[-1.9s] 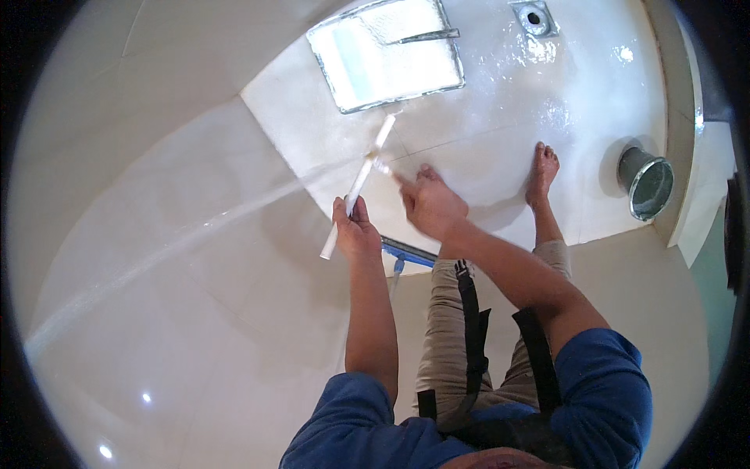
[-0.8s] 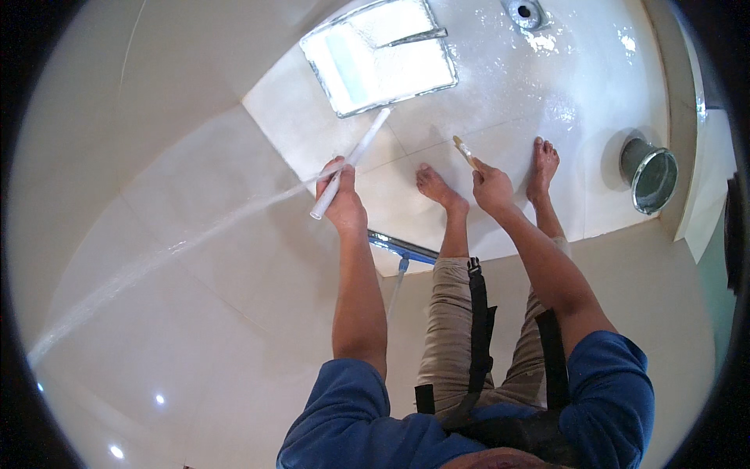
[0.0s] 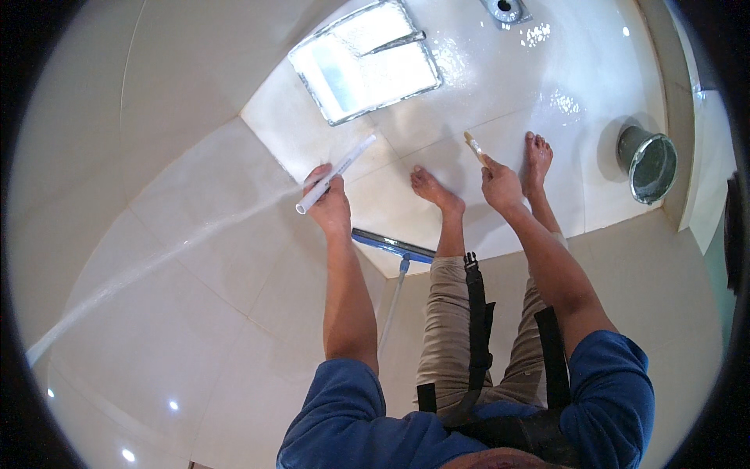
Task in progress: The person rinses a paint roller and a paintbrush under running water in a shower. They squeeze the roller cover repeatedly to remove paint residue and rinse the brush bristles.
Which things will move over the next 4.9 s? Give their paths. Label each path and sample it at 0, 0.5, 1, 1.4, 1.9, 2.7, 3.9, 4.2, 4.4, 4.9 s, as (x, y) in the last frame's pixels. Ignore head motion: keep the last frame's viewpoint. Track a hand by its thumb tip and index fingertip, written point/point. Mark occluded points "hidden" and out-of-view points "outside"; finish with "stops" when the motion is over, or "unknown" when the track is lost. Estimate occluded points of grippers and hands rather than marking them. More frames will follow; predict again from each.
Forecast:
white plastic pipe: (336, 172) (331, 172) (328, 175) (328, 172) (327, 172) (327, 176) (570, 131) (595, 124) (615, 136) (650, 177)
wooden-handled paintbrush: (479, 154) (487, 150) (489, 150) (491, 148) (493, 146) (497, 148) (615, 136) (635, 141) (648, 152) (663, 212)
left hand: (336, 177)/(323, 168) (335, 172)/(324, 166) (333, 174)/(325, 168) (333, 170)/(327, 166) (331, 170)/(324, 166) (328, 174)/(319, 171) (563, 171)/(529, 136) (532, 210)/(513, 169) (503, 210)/(488, 184) (495, 212)/(481, 190)
right hand: (486, 171)/(484, 156) (493, 168)/(492, 155) (496, 168)/(494, 154) (497, 167)/(496, 152) (499, 166)/(498, 152) (502, 168)/(501, 154) (563, 142)/(570, 152) (588, 146)/(597, 156) (609, 158)/(617, 167) (635, 207)/(638, 215)

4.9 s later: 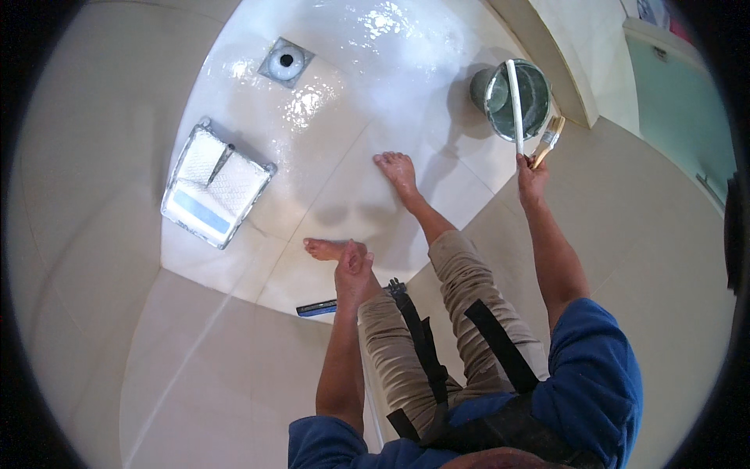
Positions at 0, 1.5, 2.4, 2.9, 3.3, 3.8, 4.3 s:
white plastic pipe: (517, 115) (491, 122) stops
wooden-handled paintbrush: (547, 142) (401, 140) (317, 185) (325, 178) (336, 169) (328, 182) (328, 182)
white paint-covered tray: (217, 184) (217, 184) (217, 182) (250, 205) (240, 207) stops
blue paint roller: (200, 211) (200, 211) (200, 211) (200, 211) (210, 231) (203, 259) (223, 276)
left hand: (371, 256)/(352, 242) (323, 255)/(314, 244) (250, 209)/(252, 209) (274, 224)/(273, 235) (265, 205)/(267, 206) (268, 261)/(282, 259) (282, 263)/(287, 249)
right hand: (518, 153)/(526, 159) (402, 163)/(406, 168) (341, 201)/(340, 185) (346, 194)/(346, 182) (358, 189)/(352, 169) (282, 244)/(287, 233) (264, 278)/(278, 260)

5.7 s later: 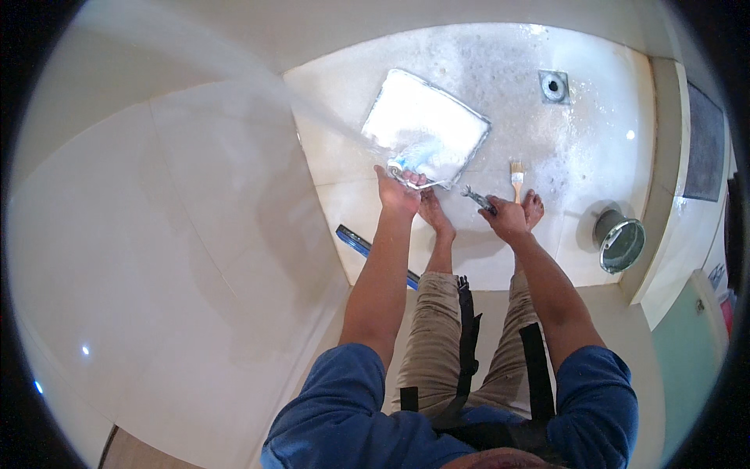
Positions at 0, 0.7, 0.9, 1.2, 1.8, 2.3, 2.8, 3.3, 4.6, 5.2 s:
blue paint roller: (412, 158) (381, 157) (360, 165) (336, 162) (315, 178) (365, 191) (299, 179) (310, 164) (356, 137) (363, 168)
left hand: (378, 167)/(400, 159) (376, 158)/(395, 146) (379, 153)/(394, 141) (387, 129)/(405, 118) (425, 186)/(425, 178) (456, 233)/(433, 197) (422, 183)/(427, 180) (417, 182)/(412, 171) (396, 82)/(415, 91) (420, 125)/(432, 126)
right hand: (483, 212)/(489, 201) (467, 177)/(474, 171) (470, 173)/(474, 165) (457, 171)/(459, 159) (403, 163)/(410, 161) (438, 128)/(443, 109) (403, 152)/(408, 155) (405, 113)/(401, 117) (416, 125)/(432, 116) (422, 132)/(435, 118)

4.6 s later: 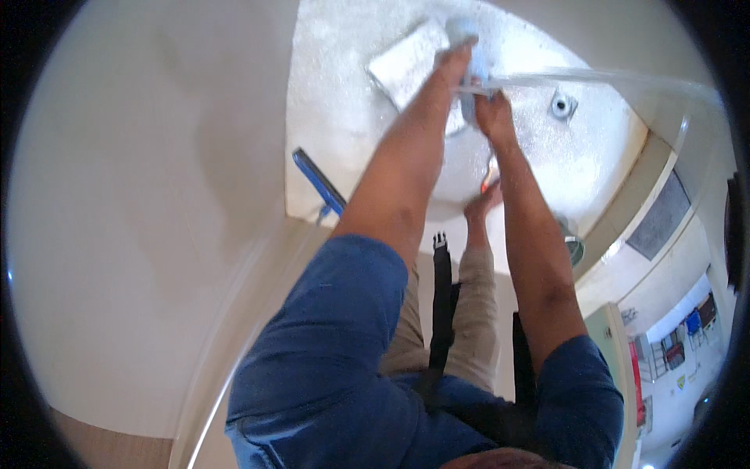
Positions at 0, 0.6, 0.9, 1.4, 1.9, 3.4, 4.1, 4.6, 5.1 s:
blue paint roller: (471, 70) (460, 93) (465, 108) (456, 117) (454, 105) (455, 112) (441, 110) (460, 116) (461, 107)
left hand: (472, 40)/(476, 55) (473, 86)/(474, 92) (475, 131)/(469, 113) (462, 141)/(447, 121) (456, 128)/(445, 122) (448, 130)/(440, 122) (449, 128)/(433, 103) (458, 141)/(445, 117) (458, 129)/(447, 103)
right hand: (474, 85)/(483, 84) (466, 92)/(479, 86) (463, 77)/(459, 76) (457, 81)/(461, 77) (454, 62)/(462, 57) (459, 68)/(468, 72) (433, 96)/(435, 94) (454, 75)/(457, 74) (445, 84)/(450, 71)

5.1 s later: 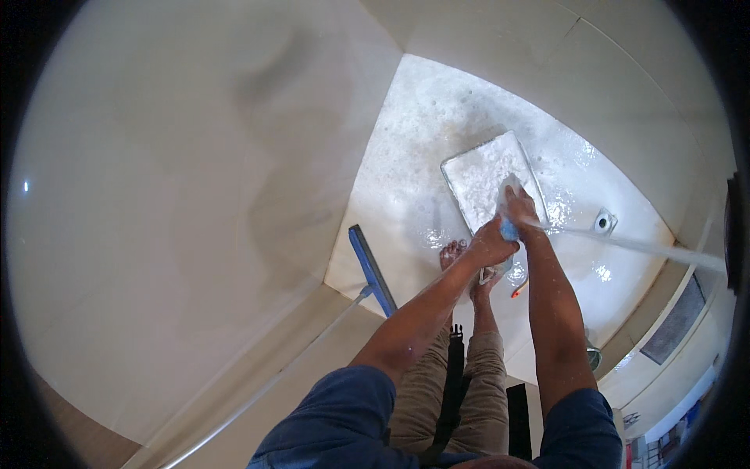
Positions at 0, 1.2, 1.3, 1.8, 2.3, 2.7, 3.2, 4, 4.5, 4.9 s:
blue paint roller: (510, 220) (511, 195) (506, 193) (510, 210) (508, 218) (507, 218) (500, 192) (517, 213) (506, 220) (492, 218)
left hand: (507, 244)/(498, 217) (520, 192)/(514, 196) (516, 196)/(520, 199) (517, 206)/(513, 198) (503, 171)/(505, 175) (493, 167)/(502, 169) (518, 189)/(520, 202) (514, 169)/(518, 174) (495, 154)/(502, 160) (495, 193)/(500, 193)
right hand: (497, 195)/(501, 181) (514, 206)/(509, 200) (507, 211)/(505, 207) (505, 241)/(514, 235) (508, 263)/(526, 227) (511, 244)/(511, 234) (500, 238)/(511, 228) (513, 246)/(514, 234) (507, 275)/(509, 257) (496, 259)/(509, 243)

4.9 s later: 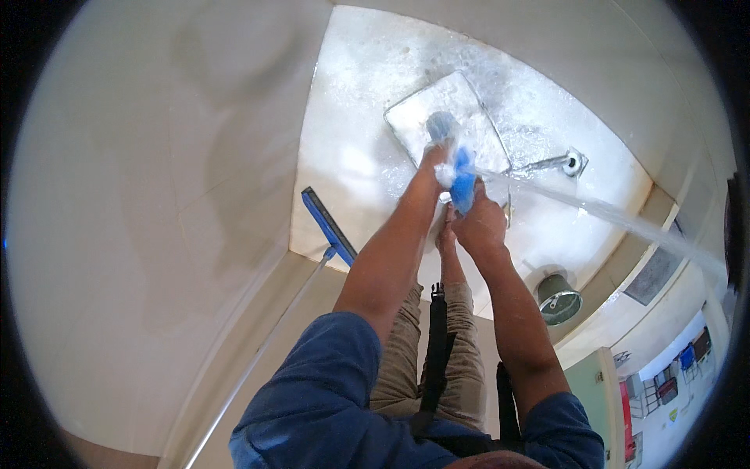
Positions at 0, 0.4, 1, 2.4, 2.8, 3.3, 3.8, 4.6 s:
blue paint roller: (455, 166) (461, 135) (464, 173) (460, 139) (460, 171) (441, 205) (446, 207) (473, 133)
left hand: (458, 139)/(464, 139) (480, 148)/(485, 155) (450, 99)/(461, 107) (468, 144)/(468, 152) (462, 200)/(460, 194) (446, 230)/(442, 228) (446, 235)/(444, 225) (486, 141)/(492, 144)
right hand: (459, 212)/(473, 193) (458, 174)/(466, 171) (484, 180)/(461, 187) (468, 145)/(453, 150) (452, 161)/(454, 165) (436, 198)/(446, 196) (441, 197)/(452, 194) (489, 163)/(483, 149)

